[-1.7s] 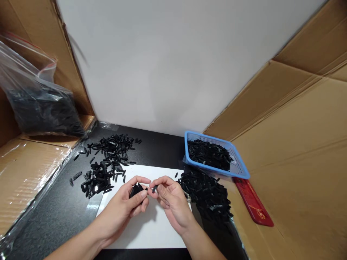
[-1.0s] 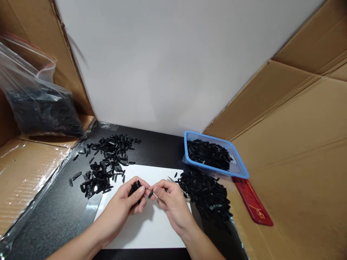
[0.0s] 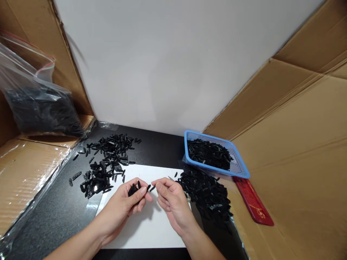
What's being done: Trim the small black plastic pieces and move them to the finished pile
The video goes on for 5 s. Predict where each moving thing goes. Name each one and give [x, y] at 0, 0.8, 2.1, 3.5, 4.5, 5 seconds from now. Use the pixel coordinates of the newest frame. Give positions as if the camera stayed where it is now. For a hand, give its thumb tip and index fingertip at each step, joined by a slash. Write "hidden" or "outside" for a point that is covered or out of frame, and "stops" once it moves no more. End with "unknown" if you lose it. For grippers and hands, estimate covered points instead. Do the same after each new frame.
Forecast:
bunch of small black plastic pieces: [134, 189] [135, 191] [135, 193] [137, 203] [132, 198] [137, 198]
left hand: [150, 185]/[149, 192] [152, 188]/[152, 196] [152, 191]/[151, 188] [147, 188]/[152, 189] [146, 184]/[143, 198] [146, 182]/[151, 188]
right hand: [156, 182]/[152, 185] [152, 184]/[153, 190] [151, 184]/[154, 192] [157, 181]/[161, 192] [158, 180]/[157, 193] [149, 186]/[148, 189]

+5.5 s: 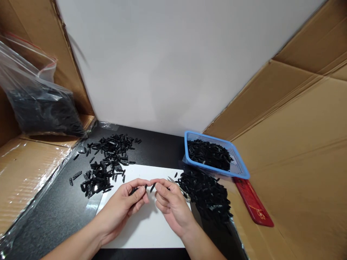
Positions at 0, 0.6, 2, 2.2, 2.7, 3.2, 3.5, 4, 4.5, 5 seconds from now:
bunch of small black plastic pieces: [134, 194] [135, 192] [135, 192] [135, 192] [134, 193] [135, 194] [134, 199] [136, 199] [135, 202] [137, 204]
left hand: [149, 185]/[153, 184] [152, 189]/[151, 191] [152, 189]/[146, 194] [152, 189]/[147, 195] [151, 188]/[148, 195] [150, 188]/[145, 197] [150, 188]/[147, 196] [148, 182]/[147, 197] [145, 183]/[143, 200] [147, 185]/[148, 199]
right hand: [156, 184]/[151, 184] [155, 182]/[154, 192] [155, 183]/[155, 192] [152, 186]/[155, 190] [154, 185]/[158, 192] [153, 186]/[153, 188] [155, 185]/[160, 193] [154, 185]/[163, 195] [179, 185]/[180, 191] [152, 185]/[154, 194]

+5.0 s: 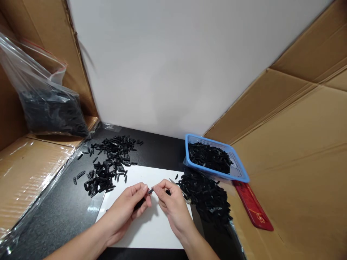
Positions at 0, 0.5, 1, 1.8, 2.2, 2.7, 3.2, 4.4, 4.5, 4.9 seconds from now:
bunch of small black plastic pieces: [140, 202] [142, 190] [143, 189] [144, 187] [145, 186] [145, 190] [141, 200] [144, 200] [142, 198] [146, 198]
left hand: [150, 184]/[150, 198] [153, 186]/[152, 189] [152, 186]/[151, 179] [152, 184]/[153, 187] [154, 187]/[151, 187] [158, 191]/[151, 201] [152, 185]/[155, 185] [152, 205]/[158, 184] [154, 202]/[158, 185] [157, 196]/[156, 184]
right hand: [154, 184]/[156, 194] [162, 184]/[157, 185] [162, 180]/[162, 192] [158, 184]/[153, 184] [159, 184]/[154, 183] [155, 185]/[154, 190] [160, 183]/[157, 187] [160, 188]/[157, 188] [161, 188]/[157, 186] [164, 184]/[161, 194]

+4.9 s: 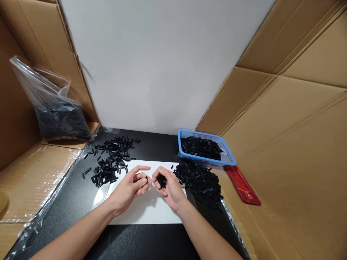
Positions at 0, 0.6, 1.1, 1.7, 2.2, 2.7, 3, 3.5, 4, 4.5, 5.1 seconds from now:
bunch of small black plastic pieces: [142, 180] [143, 178] [144, 175] [146, 174] [146, 174] [146, 180] [138, 189] hidden hidden hidden [139, 185]
left hand: [151, 177]/[150, 170] [152, 178]/[151, 170] [148, 173]/[149, 169] [148, 174]/[150, 169] [149, 174]/[149, 172] [152, 178]/[148, 179] [148, 178]/[150, 175] [147, 172]/[151, 170] [142, 169]/[151, 171] [149, 179]/[151, 169] [138, 166]/[148, 166]
right hand: [156, 168]/[155, 177] [154, 172]/[151, 173] [153, 173]/[150, 172] [155, 172]/[152, 173] [164, 171]/[162, 172] [155, 172]/[154, 177] [156, 172]/[154, 174] [159, 170]/[159, 174] [141, 183]/[142, 185] [156, 172]/[154, 172] [141, 186]/[140, 183]

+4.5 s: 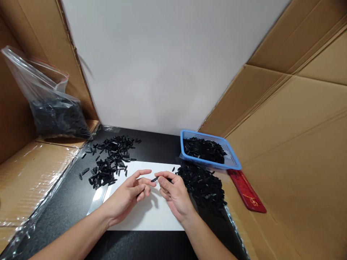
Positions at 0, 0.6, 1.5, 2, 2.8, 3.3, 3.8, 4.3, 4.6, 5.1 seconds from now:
bunch of small black plastic pieces: hidden [139, 189] [150, 184] [152, 184] [152, 183] [152, 182] hidden hidden hidden hidden
handful of small black plastic pieces: [103, 175] [103, 175] [103, 175] [103, 175] [103, 175] [103, 175] [103, 173] [103, 171] [105, 167] [107, 168]
left hand: [149, 183]/[152, 172] [138, 169]/[149, 169] [155, 188]/[154, 175] [156, 187]/[156, 180] [153, 183]/[155, 177] [152, 184]/[155, 176] [121, 180]/[121, 163] [112, 175]/[112, 172] [118, 166]/[109, 169] [121, 150]/[116, 162]
right hand: [158, 177]/[155, 176] [141, 191]/[140, 187] [151, 181]/[153, 186] [155, 178]/[159, 186] [157, 178]/[153, 180] [156, 177]/[151, 180] [182, 148]/[182, 152] [186, 142]/[185, 145] [181, 147]/[179, 150] [148, 170]/[145, 172]

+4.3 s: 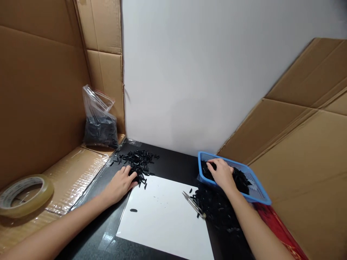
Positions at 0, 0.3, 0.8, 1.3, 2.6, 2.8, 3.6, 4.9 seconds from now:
handful of small black plastic pieces: [132, 176] [135, 172] [140, 172] [158, 194] [161, 195] [161, 196] [160, 194] [161, 185]
left hand: [137, 181]/[136, 179] [143, 174]/[135, 176] [149, 160]/[144, 170] [166, 181]/[165, 189] [170, 186]/[173, 195] [171, 185]/[171, 197] [172, 187]/[168, 198] [173, 191]/[167, 189]
right hand: [207, 162]/[206, 164] [203, 166]/[200, 168] [171, 182]/[168, 183] [161, 189]/[160, 190] [177, 185]/[176, 189] [176, 185]/[177, 190] [177, 182]/[176, 186] [171, 185]/[172, 192]

